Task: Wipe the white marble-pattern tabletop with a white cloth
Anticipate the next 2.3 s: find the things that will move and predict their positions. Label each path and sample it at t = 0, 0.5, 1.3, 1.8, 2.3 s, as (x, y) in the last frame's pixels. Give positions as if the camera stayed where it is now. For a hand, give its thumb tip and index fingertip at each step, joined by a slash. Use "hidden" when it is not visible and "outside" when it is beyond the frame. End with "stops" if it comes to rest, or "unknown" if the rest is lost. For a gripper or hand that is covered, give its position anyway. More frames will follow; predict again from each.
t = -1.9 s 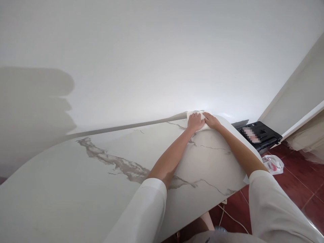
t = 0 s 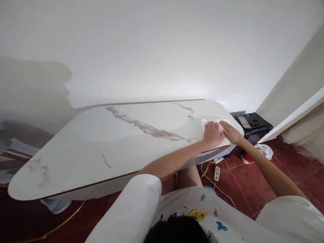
white folded cloth: (216, 132) (212, 121) (199, 108) (199, 105) (207, 107)
left hand: (222, 132)/(216, 123) (217, 120)/(213, 115) (203, 106)/(200, 104) (203, 103)/(201, 102) (211, 105)/(209, 102)
right hand: (222, 129)/(217, 123) (217, 118)/(214, 113) (204, 106)/(200, 102) (204, 104)/(201, 100) (212, 106)/(209, 102)

